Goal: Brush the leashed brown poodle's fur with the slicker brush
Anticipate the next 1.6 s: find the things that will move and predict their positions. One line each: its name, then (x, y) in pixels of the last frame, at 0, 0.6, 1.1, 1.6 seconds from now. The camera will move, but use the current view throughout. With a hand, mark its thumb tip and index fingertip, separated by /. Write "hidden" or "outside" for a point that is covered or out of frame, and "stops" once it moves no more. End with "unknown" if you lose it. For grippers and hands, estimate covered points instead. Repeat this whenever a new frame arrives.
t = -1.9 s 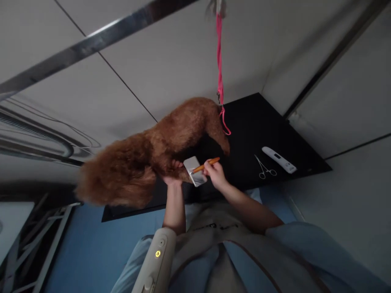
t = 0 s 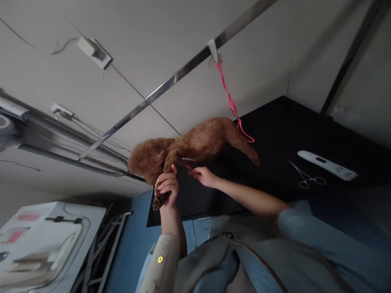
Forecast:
orange-handled slicker brush: (188, 165) (184, 175) (194, 190) (197, 180)
brown poodle: (186, 149) (189, 157) (191, 164) (191, 163)
left hand: (165, 177)/(164, 170) (164, 198)/(166, 191) (159, 210)/(160, 208) (161, 207)/(159, 207)
right hand: (193, 183)/(192, 183) (198, 185)/(191, 188) (202, 195)/(192, 199) (202, 193)/(194, 196)

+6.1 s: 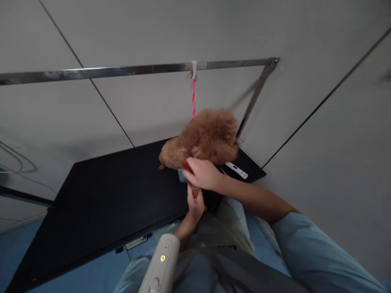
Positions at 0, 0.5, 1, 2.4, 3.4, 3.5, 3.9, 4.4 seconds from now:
orange-handled slicker brush: (185, 171) (189, 179) (187, 193) (183, 203) (188, 205) (188, 199) (188, 192) hidden
right hand: (185, 173)/(187, 170) (191, 177)/(193, 174) (190, 184)/(191, 179) (187, 191)/(188, 186) (192, 197)/(193, 194) (192, 197)/(193, 194) (191, 191)/(191, 188) unknown

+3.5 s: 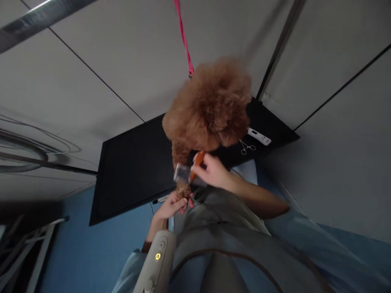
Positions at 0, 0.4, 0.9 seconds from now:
left hand: (188, 200)/(193, 201) (183, 192)/(183, 194) (190, 158)/(186, 161)

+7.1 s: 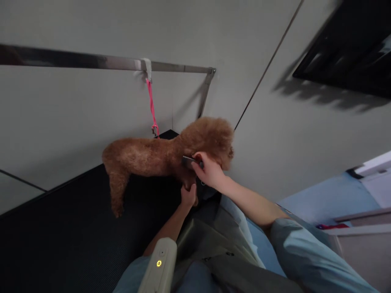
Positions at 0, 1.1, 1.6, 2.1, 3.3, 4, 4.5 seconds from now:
orange-handled slicker brush: (191, 162) (186, 168) (192, 167) (190, 175) (198, 214) (201, 199) hidden
brown poodle: (174, 153) hidden hidden (174, 153) (185, 161) (190, 164) (183, 165)
right hand: (188, 171)/(187, 168) (187, 180)/(185, 177) (191, 178)/(189, 175) (191, 185)/(190, 181) (200, 205)/(198, 200) (205, 210)/(201, 205) (206, 208)/(205, 207)

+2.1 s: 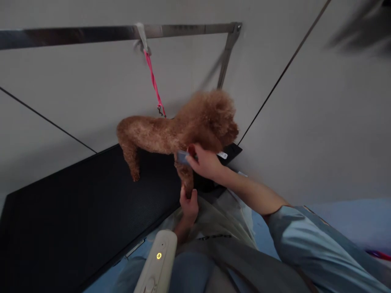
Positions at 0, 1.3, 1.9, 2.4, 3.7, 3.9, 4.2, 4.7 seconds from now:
orange-handled slicker brush: (186, 155) (188, 191) (193, 179) hidden (201, 175) (197, 198) (199, 203) (230, 241)
brown poodle: (180, 133) (191, 142) (194, 145) (188, 145) (185, 141) (186, 140) (194, 141) (220, 152)
left hand: (194, 188)/(187, 180) (199, 203)/(195, 197) (193, 212)/(196, 213) (194, 205)/(190, 203) (198, 216)/(194, 221) (203, 214)/(196, 221) (192, 202)/(196, 188) (221, 192)/(218, 186)
right hand: (185, 164)/(186, 161) (191, 184)/(191, 179) (194, 190)/(193, 184) (198, 188)/(198, 188) (204, 174)/(203, 172) (193, 197)/(197, 199) (194, 207)/(198, 210) (237, 248)/(221, 241)

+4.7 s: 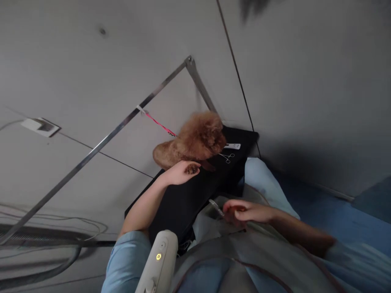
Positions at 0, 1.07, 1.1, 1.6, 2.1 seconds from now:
orange-handled slicker brush: (227, 211) (182, 187) (178, 197) (155, 195) (168, 179)
brown poodle: (189, 145) (162, 147) (163, 148) (153, 149) (137, 158)
left hand: (200, 171)/(203, 169) (168, 195)/(163, 181) (164, 198)/(160, 184) (131, 225)/(139, 206) (102, 232)/(116, 212)
right hand: (229, 213)/(224, 214) (187, 196)/(179, 199) (187, 197)/(178, 202) (176, 195)/(169, 205) (173, 184)/(167, 189)

